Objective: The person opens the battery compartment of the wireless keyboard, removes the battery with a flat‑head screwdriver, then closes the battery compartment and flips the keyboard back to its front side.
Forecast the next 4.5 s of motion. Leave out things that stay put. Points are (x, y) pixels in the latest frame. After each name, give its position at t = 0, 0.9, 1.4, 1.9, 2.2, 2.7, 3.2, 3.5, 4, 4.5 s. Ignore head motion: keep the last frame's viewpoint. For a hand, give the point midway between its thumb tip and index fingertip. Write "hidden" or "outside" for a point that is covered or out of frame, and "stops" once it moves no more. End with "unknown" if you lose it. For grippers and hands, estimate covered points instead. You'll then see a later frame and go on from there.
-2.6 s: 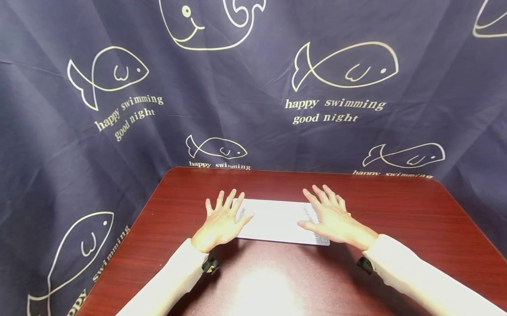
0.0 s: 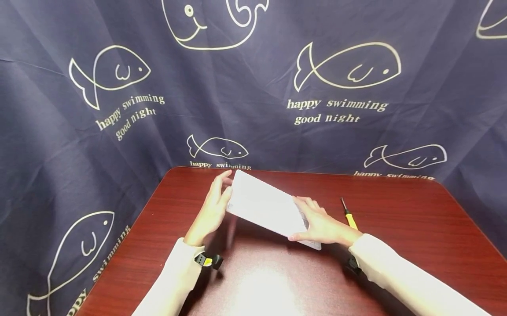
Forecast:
white wireless keyboard: (272, 208) (261, 199) (261, 200) (265, 200) (266, 200) (268, 201) (274, 198) (276, 198) (279, 199) (285, 199)
left hand: (237, 181) (246, 167) (254, 168) (260, 169) (260, 168) (263, 172) (271, 175) (274, 179) (279, 191) (285, 197)
right hand: (295, 218) (276, 217) (275, 217) (278, 205) (281, 199) (280, 195) (284, 189) (287, 185) (291, 180) (297, 174)

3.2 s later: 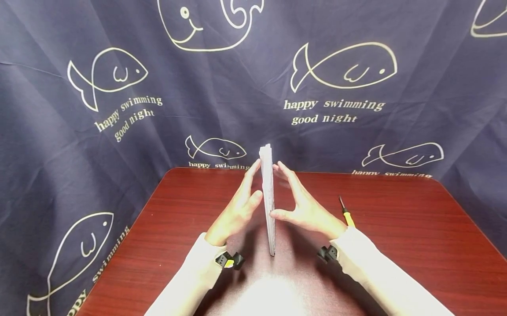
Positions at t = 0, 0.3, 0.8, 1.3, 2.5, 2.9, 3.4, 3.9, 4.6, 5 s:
white wireless keyboard: (269, 198) (271, 199) (274, 199) (280, 200) (295, 203) (301, 206) (298, 206) (287, 214) (284, 220) (284, 225)
left hand: (265, 176) (269, 180) (274, 192) (280, 198) (288, 214) (286, 218) (283, 217) (267, 223) (258, 228) (258, 230)
right hand: (279, 189) (282, 185) (285, 181) (291, 175) (322, 185) (331, 188) (338, 195) (331, 206) (325, 220) (323, 227)

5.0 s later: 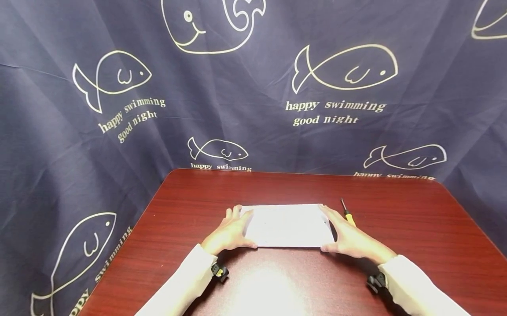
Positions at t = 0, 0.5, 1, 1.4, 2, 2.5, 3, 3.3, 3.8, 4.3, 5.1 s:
right hand: (325, 228) (324, 235) (318, 212) (313, 211) (314, 212) (314, 212) (313, 209) (311, 204) (310, 203) (322, 199) (357, 228)

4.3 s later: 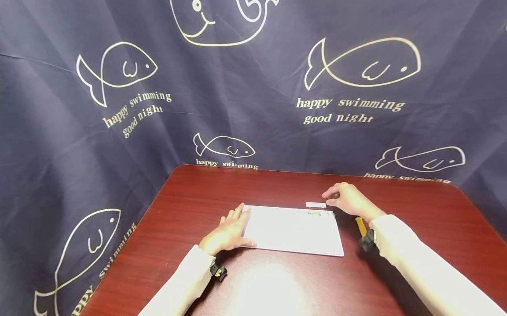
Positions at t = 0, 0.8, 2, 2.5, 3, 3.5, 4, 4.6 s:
yellow-handled screwdriver: (359, 220) (360, 223) (351, 205) (332, 202) (330, 199) (339, 199) (343, 202) (346, 203)
right hand: (331, 201) (368, 232) (365, 193) (345, 192) (342, 191) (359, 188) (368, 192) (370, 192)

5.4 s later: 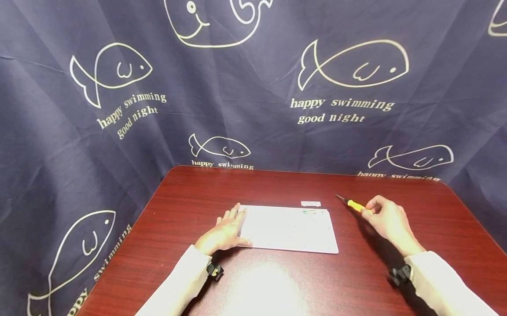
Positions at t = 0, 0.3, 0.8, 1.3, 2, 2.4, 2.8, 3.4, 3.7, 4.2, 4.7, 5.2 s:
yellow-handled screwdriver: (353, 205) (348, 217) stops
green and gold battery: (310, 212) (310, 212) (310, 212) (310, 212) (310, 212) (310, 212) (310, 212) (311, 212) (311, 212) (313, 210) (294, 186) (249, 189)
left hand: (254, 227) (254, 227) (254, 227) (254, 227) (254, 227) (264, 223) (301, 218) (318, 214) (317, 213) (318, 211) (300, 189) (255, 184)
right hand: (372, 212) (359, 231) (357, 230) (357, 227) (329, 230) stops

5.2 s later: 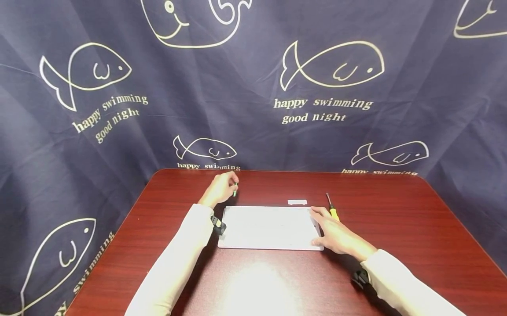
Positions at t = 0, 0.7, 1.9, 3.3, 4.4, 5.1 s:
left hand: (242, 185) (233, 193) (235, 214) (234, 228) (235, 228) unknown
right hand: (315, 227) (316, 227) (316, 228) (307, 201) (306, 205) (307, 208)

